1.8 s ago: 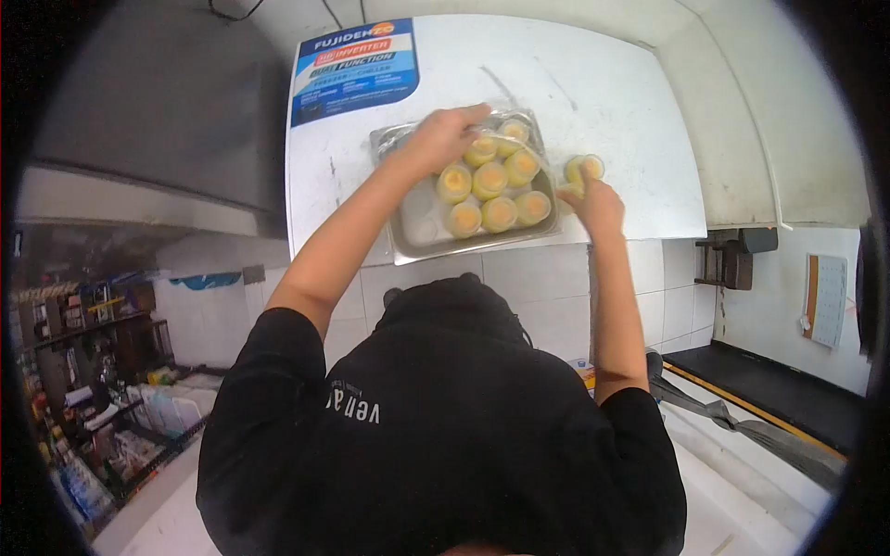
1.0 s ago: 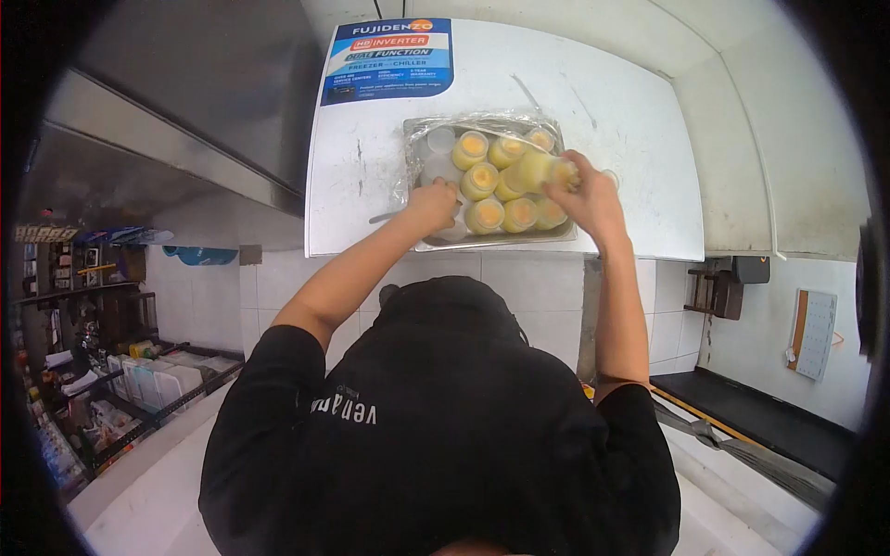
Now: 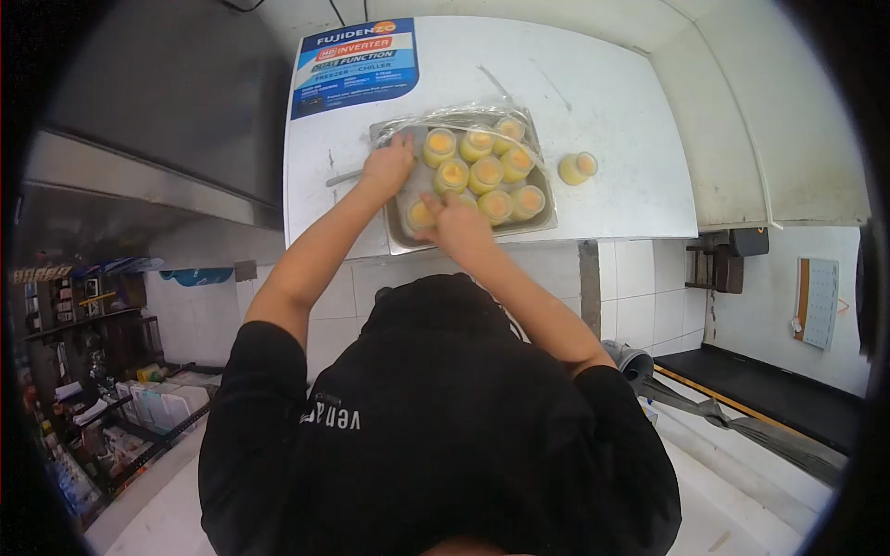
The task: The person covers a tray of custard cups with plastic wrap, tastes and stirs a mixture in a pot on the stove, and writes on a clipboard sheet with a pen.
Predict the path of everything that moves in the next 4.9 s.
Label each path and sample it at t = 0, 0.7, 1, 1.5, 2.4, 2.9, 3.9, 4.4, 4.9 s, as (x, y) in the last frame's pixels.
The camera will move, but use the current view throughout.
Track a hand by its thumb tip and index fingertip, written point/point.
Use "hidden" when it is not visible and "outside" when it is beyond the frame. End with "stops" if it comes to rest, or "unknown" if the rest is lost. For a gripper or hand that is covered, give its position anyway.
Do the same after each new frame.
glass jar of yellow custard: (577, 168) (556, 150) (409, 180) (416, 182) (416, 182) (416, 182) hidden hidden hidden
clear plastic wrap: (456, 121) (456, 121) (456, 121) (436, 122) (457, 198) (390, 223) (217, 354) (131, 361) (101, 298)
metal spoon: (349, 175) (355, 183) (341, 175) (339, 177) (332, 181) (310, 233) (220, 394) (163, 407) (87, 373)
left hand: (403, 163)/(405, 138) (411, 172)/(411, 161) (396, 159)/(399, 148) (383, 130)/(373, 122) (394, 171)/(411, 152) (329, 225)/(348, 207) (215, 379)/(214, 371) (167, 400)/(166, 394) (91, 371)/(95, 363)
right hand: (429, 227)/(433, 194) (555, 159)/(567, 136) (417, 195)/(410, 163) (479, 109)/(493, 97) (490, 251)/(488, 241) (432, 286)/(432, 280) (209, 369)/(191, 369) (120, 375)/(130, 370) (72, 332)/(72, 330)

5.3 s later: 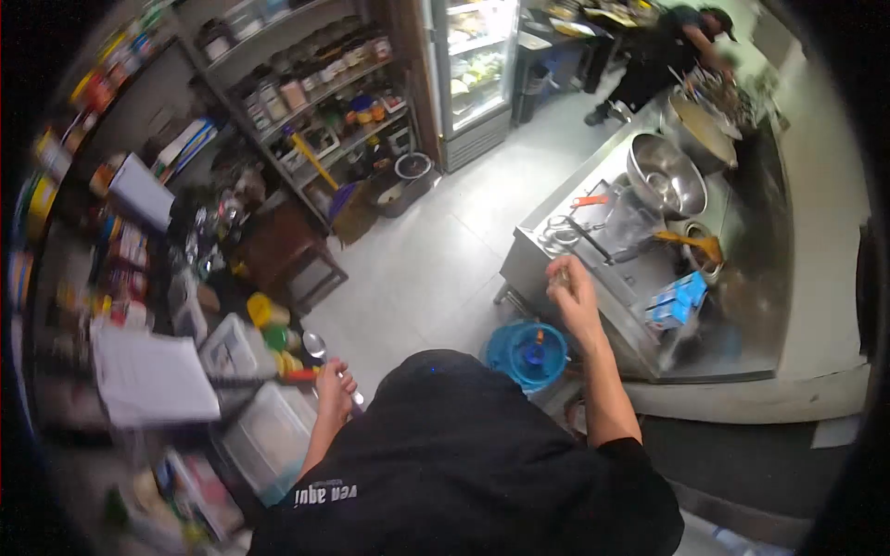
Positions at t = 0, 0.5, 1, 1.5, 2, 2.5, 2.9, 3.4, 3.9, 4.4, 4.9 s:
clear plastic wrap: (560, 278) (464, 121) (525, 155) (568, 107) (565, 87) hidden hidden hidden hidden hidden hidden
metal spoon: (332, 368) (387, 107) (458, 84) (537, 56) (541, 43) (582, 47) (611, 124) (618, 161) stops
large steel mixing bowl: (666, 177) (666, 177) (666, 177) (666, 177) (666, 177) (666, 177) (666, 177) (666, 177) (660, 160) (632, 166) (612, 190)
small steel bowl: (662, 189) (662, 189) (662, 189) (662, 189) (662, 189) (662, 189) (662, 189) (662, 189) (661, 172) (630, 182) (602, 202)
clear plastic measuring pitcher: (626, 225) (626, 225) (626, 225) (626, 225) (626, 225) (626, 225) (626, 225) (626, 225) (651, 228) (665, 222) (642, 261)
left hand: (340, 364)/(339, 363) (390, 116)/(392, 115) (454, 88)/(455, 90) (534, 57)/(536, 61) (539, 43)/(538, 46) (577, 48)/(579, 52) (604, 87)/(606, 93) (635, 123)/(638, 135) (642, 132)/(646, 145) (630, 120)/(632, 136) (622, 133)/(629, 154)
right hand: (552, 283)/(551, 274) (451, 120)/(463, 126) (524, 150)/(525, 158) (574, 102)/(573, 108) (568, 84)/(569, 88) (581, 45)/(572, 49) (609, 120)/(608, 125) (613, 169)/(606, 178) (638, 203)/(629, 218) (611, 198)/(612, 204) (590, 250)/(585, 262)

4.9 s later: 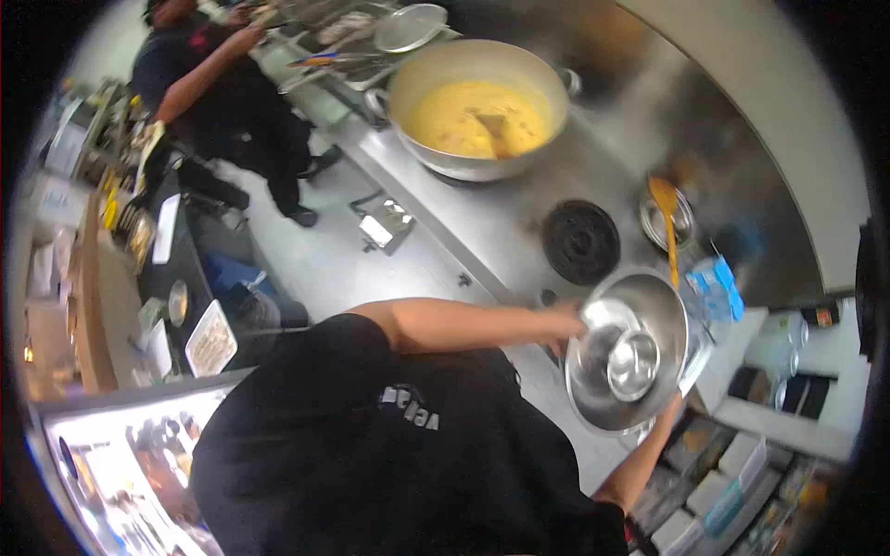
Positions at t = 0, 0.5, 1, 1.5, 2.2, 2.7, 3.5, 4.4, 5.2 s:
large steel mixing bowl: (626, 350) (628, 368) (610, 353) stops
small steel bowl: (633, 364) (630, 389) (629, 387) hidden hidden hidden hidden hidden hidden
left hand: (583, 337)/(587, 312) (588, 350)/(576, 328) (447, 208)/(447, 209) (360, 146)/(326, 142) (187, 223)/(171, 230) (198, 169)/(194, 168) (188, 132)/(181, 136) (190, 109)/(194, 115) (171, 86)/(172, 91)
right hand: (676, 389)/(671, 385) (697, 387)/(683, 384) (754, 374)/(760, 371) (695, 168)/(701, 168) (251, 129)/(231, 103) (207, 102)/(205, 92) (205, 123)/(212, 119) (190, 108)/(198, 117) (190, 75)/(194, 77)

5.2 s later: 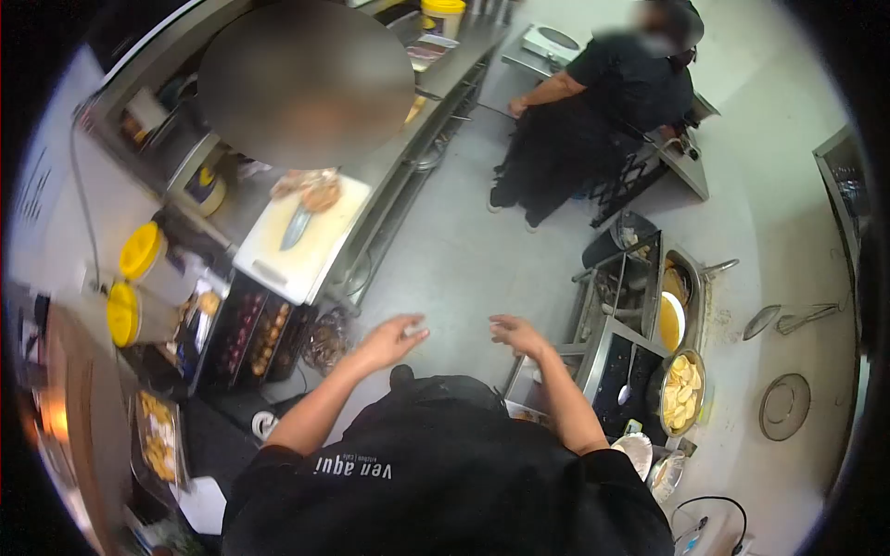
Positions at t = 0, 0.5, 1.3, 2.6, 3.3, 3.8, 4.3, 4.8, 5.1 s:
dark gray pot holder: hidden (564, 72) (564, 72) (413, 131) (289, 494) outside outside outside outside
left hand: (425, 335)/(419, 318) (518, 194)/(502, 159) (499, 124)/(483, 113) (488, 225)/(477, 240) (407, 526)/(401, 536) outside outside outside outside
right hand: (492, 328)/(491, 320) (568, 192)/(568, 195) (532, 80)/(536, 84) (417, 113)/(408, 146) (248, 467)/(270, 493) outside unknown

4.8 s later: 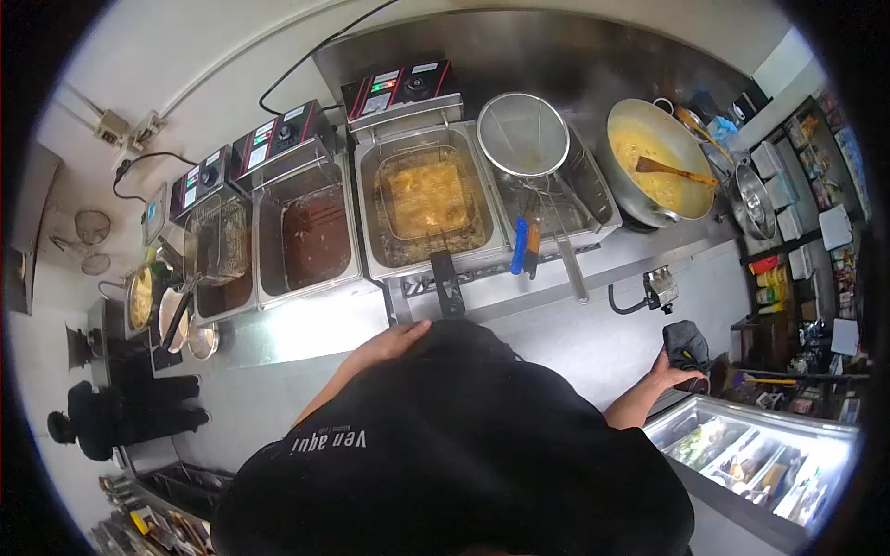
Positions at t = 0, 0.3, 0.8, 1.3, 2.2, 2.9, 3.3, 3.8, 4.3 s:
dark gray pot holder: (686, 347) (704, 351) (775, 318) (751, 186) (689, 115) (721, 122) (736, 122) (752, 230) (738, 193)
large wok of yellow mixture: (661, 160) (661, 160) (661, 160) (661, 160) (676, 165) (721, 167) (733, 168) (743, 170) (743, 171)
wooden spatula: (673, 171) (673, 171) (673, 171) (673, 171) (673, 171) (673, 171) (673, 171) (711, 175) (705, 147)
left hand: (432, 324)/(427, 333) (469, 323)/(463, 331) (611, 345)/(592, 351) (675, 214)/(671, 216) (660, 195)/(659, 202) (725, 189)/(723, 199) (731, 185)/(727, 198) (751, 219)/(741, 219) (747, 186)/(726, 189)
right hand: (704, 377)/(700, 343) (719, 383)/(718, 350) (791, 336)/(782, 315) (765, 187)/(753, 178) (693, 114)/(686, 106) (723, 121)/(719, 119) (738, 127)/(737, 120) (746, 183)/(740, 176) (738, 152)/(735, 151)

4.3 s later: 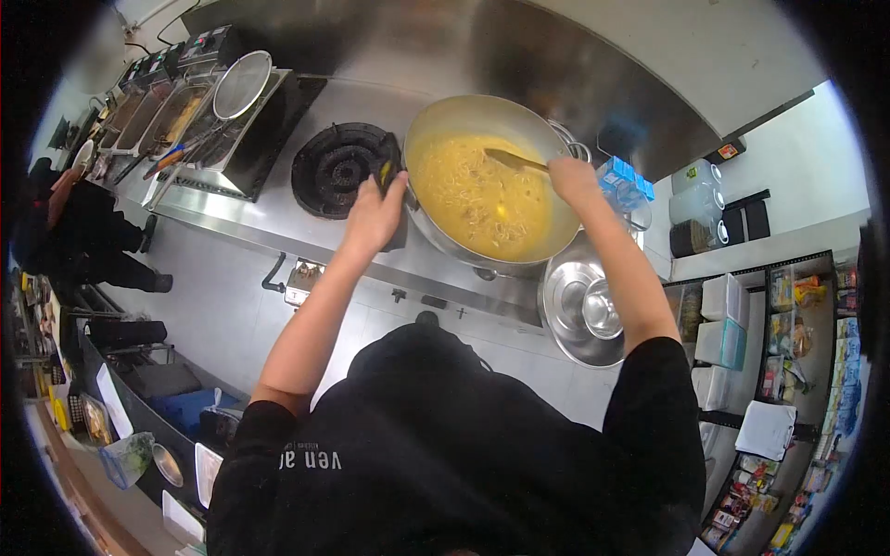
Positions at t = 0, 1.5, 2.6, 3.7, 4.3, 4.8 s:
dark gray pot holder: (391, 188) (407, 202) stops
wooden spatula: (520, 161) (503, 237) (487, 196) (487, 162) (525, 236) (476, 222)
left hand: (402, 174)/(380, 177) (413, 186)/(392, 191) stops
right hand: (557, 174)/(557, 174) (549, 243)/(552, 241) (508, 223)/(514, 225) (526, 171)/(523, 164) (570, 251)/(575, 250) (512, 242)/(517, 242)

